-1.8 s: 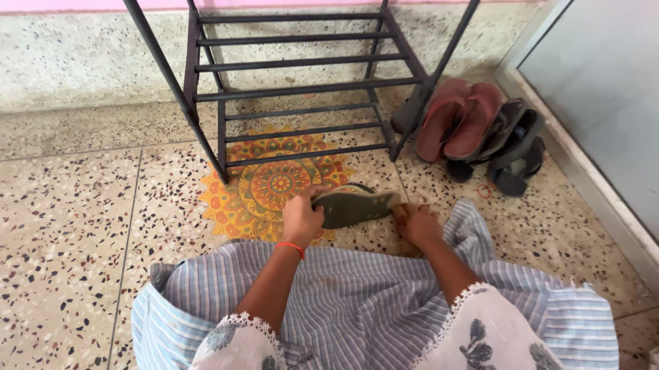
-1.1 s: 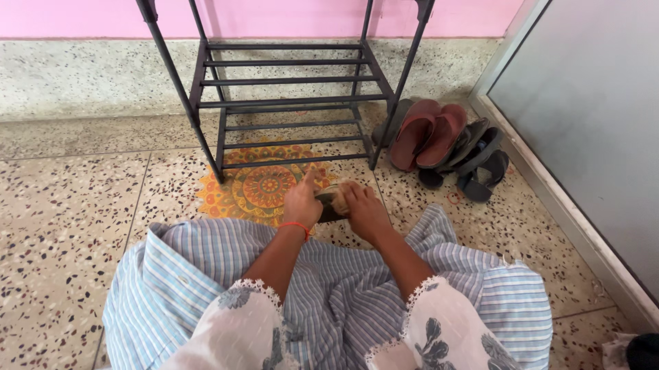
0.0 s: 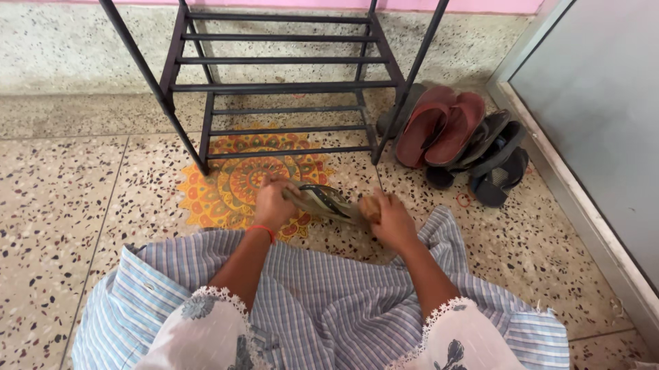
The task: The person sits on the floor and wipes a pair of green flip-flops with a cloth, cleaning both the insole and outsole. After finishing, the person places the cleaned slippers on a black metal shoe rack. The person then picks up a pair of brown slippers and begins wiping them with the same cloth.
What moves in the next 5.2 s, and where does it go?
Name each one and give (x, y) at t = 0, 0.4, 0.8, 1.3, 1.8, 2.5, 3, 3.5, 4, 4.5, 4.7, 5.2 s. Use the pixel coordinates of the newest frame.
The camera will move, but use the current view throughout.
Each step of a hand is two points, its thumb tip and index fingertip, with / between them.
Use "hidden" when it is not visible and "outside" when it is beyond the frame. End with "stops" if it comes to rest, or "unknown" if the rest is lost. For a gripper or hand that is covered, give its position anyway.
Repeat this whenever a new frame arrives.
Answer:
green flip-flop: (324, 203) (342, 212) (332, 205) (338, 206) (327, 212) (337, 215) (333, 217) (328, 219) (339, 217) (336, 219) (350, 191) outside
tan cloth: (370, 210) (326, 209) (352, 193) (373, 208) (354, 217) (344, 219) (385, 208) (354, 216) (436, 221) (445, 228) stops
left hand: (291, 199)/(295, 193) (300, 199)/(301, 184) (298, 193)/(301, 180) (301, 192)/(307, 179) (290, 202)/(294, 188) (309, 235)/(312, 206) (305, 236)/(312, 208) (315, 235)/(311, 214) (308, 233)/(311, 209) (303, 226)/(303, 211) (308, 207)/(314, 180) (475, 42)/outside
right hand: (375, 224)/(377, 187) (336, 233)/(320, 222) (350, 216)/(346, 180) (377, 217)/(374, 197) (354, 240)/(351, 219) (333, 242)/(325, 220) (379, 232)/(369, 215) (353, 236)/(335, 223) (390, 228)/(393, 200) (357, 238)/(360, 214) (368, 218)/(380, 187) (570, 4)/outside

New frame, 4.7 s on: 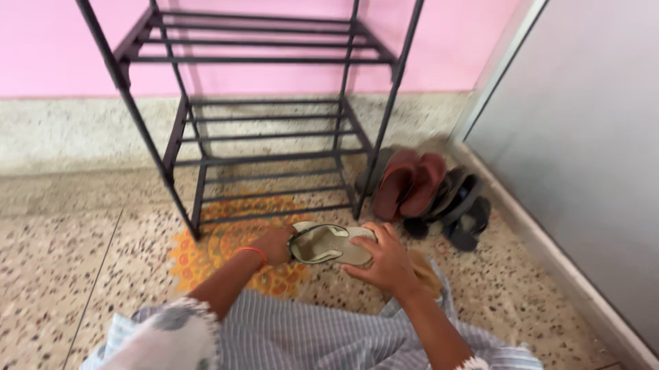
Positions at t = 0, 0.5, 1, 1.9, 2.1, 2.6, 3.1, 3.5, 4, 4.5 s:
green flip-flop: (329, 245) (438, 111) outside outside outside outside outside outside hidden hidden
left hand: (294, 262)/(298, 236) (391, 137)/(415, 88) outside outside outside outside outside (358, 24)/outside (383, 210)/(393, 183) (367, 229)/(375, 212)
right hand: (345, 268)/(355, 239) (436, 119)/(488, 92) outside outside outside outside outside (403, 16)/outside (394, 208)/(401, 167) (383, 229)/(399, 219)

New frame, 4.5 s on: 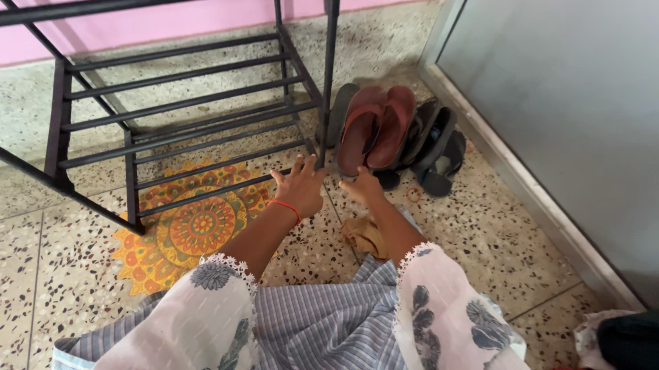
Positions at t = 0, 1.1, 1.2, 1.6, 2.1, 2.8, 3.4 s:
tan cloth: (364, 236) (364, 236) (364, 236) (378, 230) (316, 207) (296, 207) (302, 251)
reddish-brown slipper: (359, 134) (331, 213) (309, 238) (288, 231) (288, 231) (279, 219) (285, 221)
left hand: (314, 196)/(324, 171) (275, 231)/(276, 208) (270, 239)/(264, 210) (267, 252)/(252, 225) (283, 266)/(261, 219) (272, 264)/(263, 213) (277, 255)/(263, 214)
right hand: (341, 185)/(360, 169) (361, 221)/(364, 223) (346, 241)/(348, 241) (339, 248)/(348, 232) (318, 228)/(320, 205) (275, 224)/(279, 219) (310, 276)/(295, 260)

